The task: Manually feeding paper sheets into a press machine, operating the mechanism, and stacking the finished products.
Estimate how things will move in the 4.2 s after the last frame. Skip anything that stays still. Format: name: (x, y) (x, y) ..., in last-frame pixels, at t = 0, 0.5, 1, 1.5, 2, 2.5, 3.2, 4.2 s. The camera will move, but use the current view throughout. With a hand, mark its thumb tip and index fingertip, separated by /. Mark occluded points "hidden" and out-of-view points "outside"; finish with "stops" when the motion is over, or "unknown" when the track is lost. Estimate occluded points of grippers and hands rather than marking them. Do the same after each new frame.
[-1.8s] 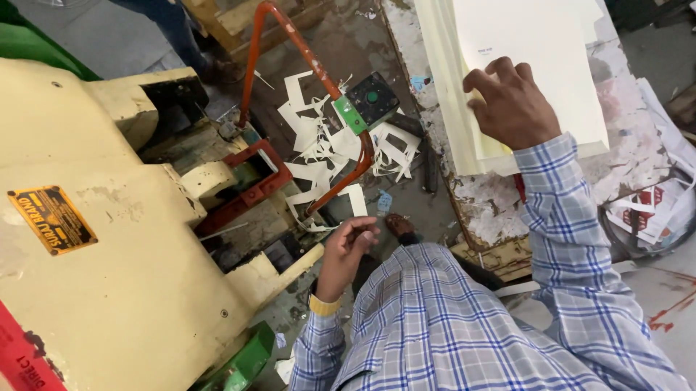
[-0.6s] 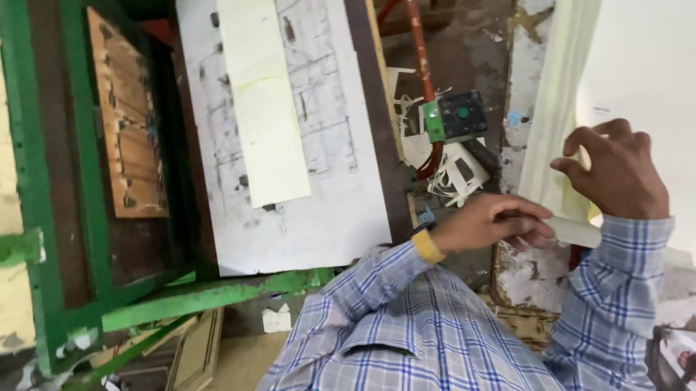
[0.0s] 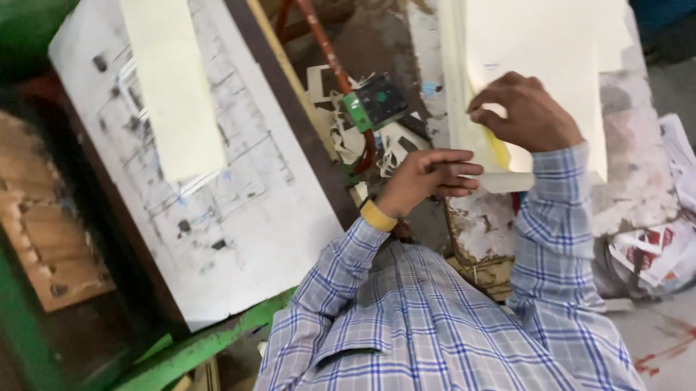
long cream paper sheet: (531, 43) (535, 43) (440, 43) (260, 122) (148, 123) (146, 138) (67, 173) (67, 173)
long cream paper sheet: hidden hidden (473, 145) (473, 145) (473, 145) (473, 145) (498, 20) (523, 53)
left hand: (454, 169)/(470, 154) (469, 164)/(481, 148) (365, 130)/(369, 112) (180, 291)/(178, 270) (186, 234)/(178, 230) (194, 242)/(188, 244) (182, 324)/(177, 318) (357, 248)/(365, 238)
right hand: (474, 116)/(476, 111) (476, 118)/(477, 112) (417, 244)/(400, 240) (324, 58)/(335, 22) (200, 29)/outside (353, 135)/(350, 107) (460, 117)/(487, 103) (471, 118)/(471, 107)

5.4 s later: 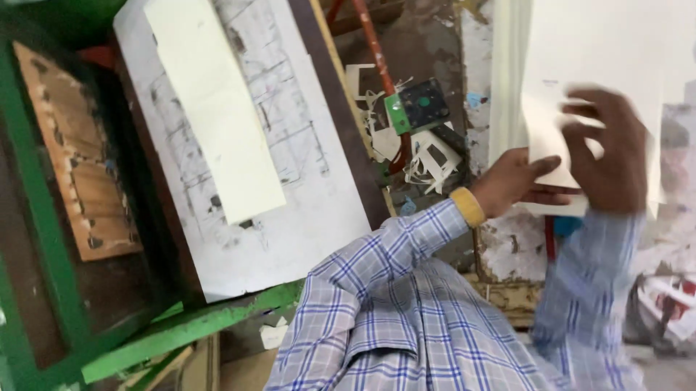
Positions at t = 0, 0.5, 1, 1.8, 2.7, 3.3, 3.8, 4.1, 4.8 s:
long cream paper sheet: (587, 60) (392, 79) (286, 81) (224, 107) (216, 102) stops
long cream paper sheet: hidden (485, 154) (485, 154) (485, 154) (485, 154) (523, 66) (563, 59) (621, 47) (686, 42)
left hand: (551, 166)/(559, 168) (267, 190)/(270, 160) (196, 255)/(201, 240) (223, 221)/(215, 222) outside unknown
right hand: (562, 136)/(572, 119) (464, 152)/(411, 141) outside (406, 143)/(408, 120) (566, 118)/(582, 115) (536, 134)/(533, 125) (510, 142)/(526, 131) (522, 139)/(530, 135) (549, 138)/(537, 130)

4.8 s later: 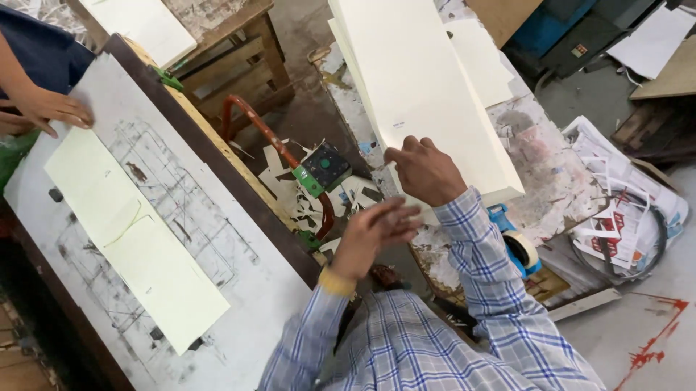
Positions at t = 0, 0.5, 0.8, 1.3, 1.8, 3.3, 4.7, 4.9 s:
long cream paper sheet: (419, 81) (359, 97) (270, 185) (123, 246) (93, 258) (411, 146) (401, 147) (400, 148)
left hand: (388, 205)/(406, 199) (298, 207)/(303, 197) (196, 290)/(197, 276) outside (128, 361)/(118, 364) (388, 235)/(374, 197) (318, 260)/(334, 245) (316, 262)/(331, 249)
right hand: (402, 164)/(393, 160) (407, 269)/(373, 279) (340, 188)/(317, 182) (120, 168)/(118, 131) (147, 204)/(144, 194) (478, 203)/(475, 177) (365, 210)/(374, 194) (370, 205)/(367, 193)

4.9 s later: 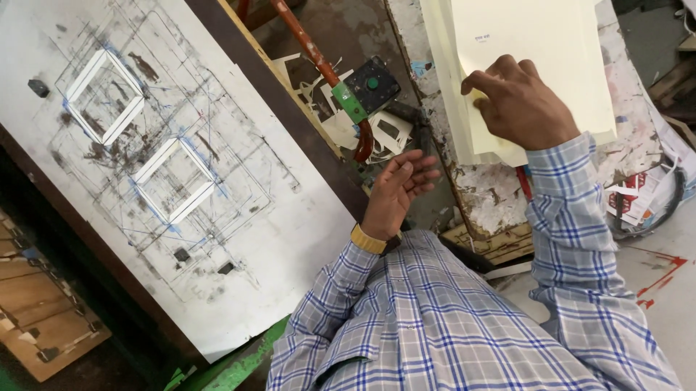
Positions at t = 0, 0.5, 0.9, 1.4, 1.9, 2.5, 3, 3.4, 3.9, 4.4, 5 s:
long cream paper sheet: (520, 38) (522, 38) (522, 37) (526, 28) (524, 24) (524, 20) (525, 16) (525, 15) (529, 17) (550, 17) (278, 146)
left hand: (406, 165)/(419, 153) (405, 165)/(419, 155) (411, 164)/(424, 154) (460, 138)/(463, 125) (467, 134)/(472, 130) (463, 134)/(468, 131) (466, 134)/(471, 130) (463, 135)/(468, 127) (474, 120)/(487, 113) (500, 101)/(499, 68) (191, 285)/(195, 251)
right hand: (475, 106)/(472, 91) (480, 107)/(476, 98) (473, 114)/(480, 97) (469, 116)/(477, 97) (466, 119)/(484, 95) (483, 104)/(476, 91) (479, 109)/(479, 91) (486, 105)/(479, 94) (482, 99)/(485, 94) (553, 122)/(530, 120) (337, 144)/(338, 118)

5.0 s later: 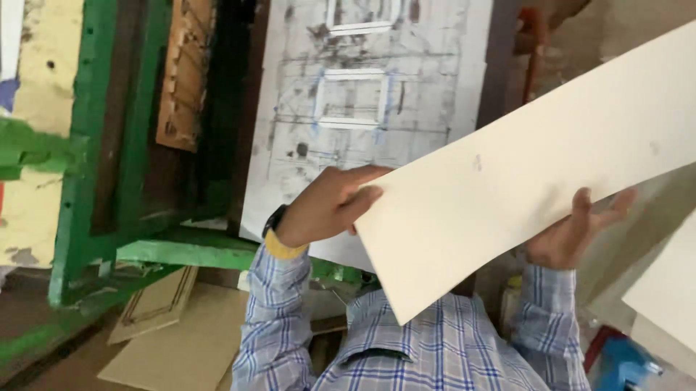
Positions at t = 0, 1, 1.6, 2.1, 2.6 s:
long cream paper sheet: (544, 163) (350, 63) (512, 58) outside outside
left hand: (380, 191)/(403, 172) (307, 165)/(297, 159) (493, 183)/(490, 147) (669, 309)/(692, 306) (660, 294)/(675, 269)
right hand: (552, 197)/(596, 185) (523, 141)/(533, 129) (495, 301)/(499, 290) (547, 374)/(558, 367) outside

